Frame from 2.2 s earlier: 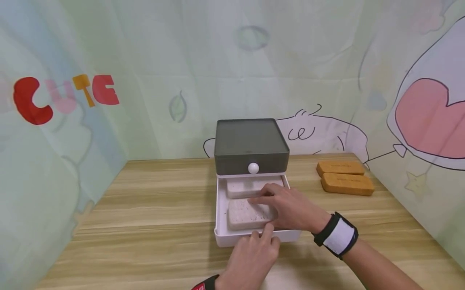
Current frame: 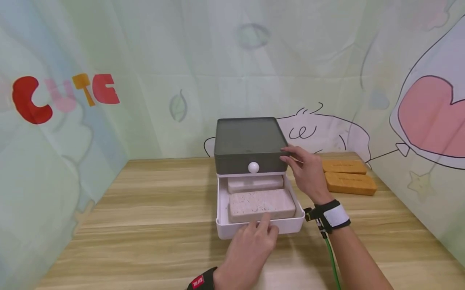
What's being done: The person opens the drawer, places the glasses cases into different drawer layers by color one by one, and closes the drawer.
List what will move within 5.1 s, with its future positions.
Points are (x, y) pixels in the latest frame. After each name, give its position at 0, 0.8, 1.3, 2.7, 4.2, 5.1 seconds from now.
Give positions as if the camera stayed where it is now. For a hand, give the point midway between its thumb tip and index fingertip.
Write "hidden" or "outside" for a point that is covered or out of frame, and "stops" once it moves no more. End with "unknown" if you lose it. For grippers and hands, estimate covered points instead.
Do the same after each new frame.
white speckled glasses case: (262, 205) (260, 196) (258, 190) (256, 181) hidden hidden
white drawer: (259, 213) (258, 207) (256, 202) (253, 191) (251, 181) (252, 182)
left hand: (256, 232) (255, 221) (251, 215) (247, 199) (245, 186) (245, 201)

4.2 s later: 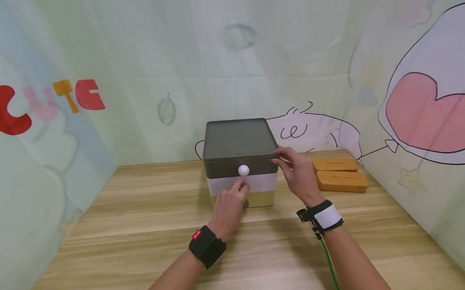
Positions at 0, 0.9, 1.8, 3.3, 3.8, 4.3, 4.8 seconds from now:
yellow-green drawer: (246, 200) (246, 200) (243, 201) (244, 211) (245, 213) (245, 216) (247, 220)
left hand: (236, 189) (236, 204) (237, 199) (237, 221) (238, 224) (240, 230) (244, 235)

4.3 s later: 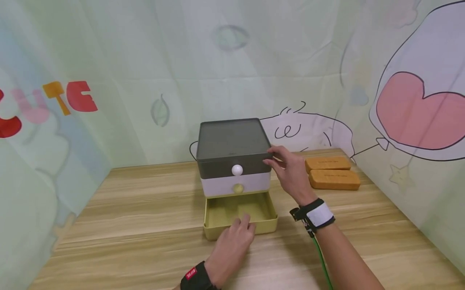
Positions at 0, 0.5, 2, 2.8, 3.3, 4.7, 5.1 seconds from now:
yellow-green drawer: (240, 216) (241, 219) (242, 227) stops
left hand: (235, 230) (239, 235) (244, 253) stops
right hand: (257, 157) (257, 157) (262, 156) (307, 172) (318, 180) (320, 184) (316, 183)

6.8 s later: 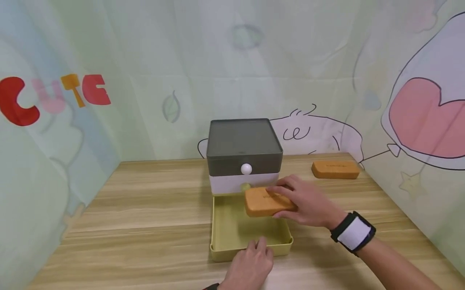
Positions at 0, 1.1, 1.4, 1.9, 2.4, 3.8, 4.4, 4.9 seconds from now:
orange glasses case: (272, 201) (250, 209) (250, 212) (250, 213) (250, 214) (249, 205) stops
right hand: (262, 204) (237, 213) (237, 215) (237, 216) (238, 216) (243, 209) (245, 204) (257, 200)

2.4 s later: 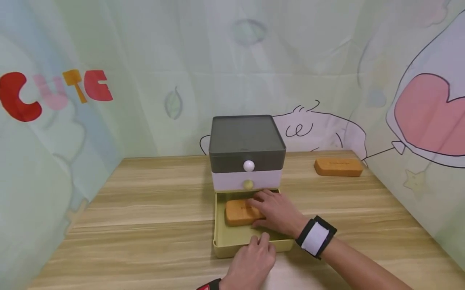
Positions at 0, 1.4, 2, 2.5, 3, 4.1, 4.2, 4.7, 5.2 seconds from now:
orange glasses case: (252, 211) (251, 202) stops
right hand: (240, 213) (245, 206) (247, 201) (259, 197) (296, 174) (325, 165) (324, 166) (322, 168) (320, 170)

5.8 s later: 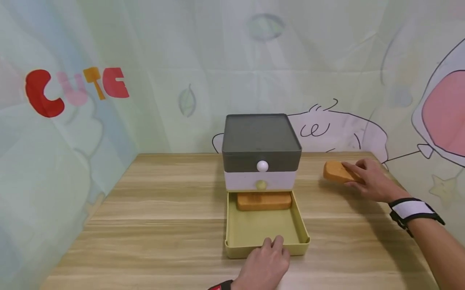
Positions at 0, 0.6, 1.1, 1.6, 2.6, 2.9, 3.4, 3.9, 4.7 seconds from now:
orange glasses case: (348, 173) (344, 178) (339, 184) (324, 192) (283, 206) (274, 211) (266, 221) (267, 225) (268, 225)
right hand: (334, 175) (330, 179) (323, 186) (309, 192) (269, 207) (258, 213) (250, 221) stops

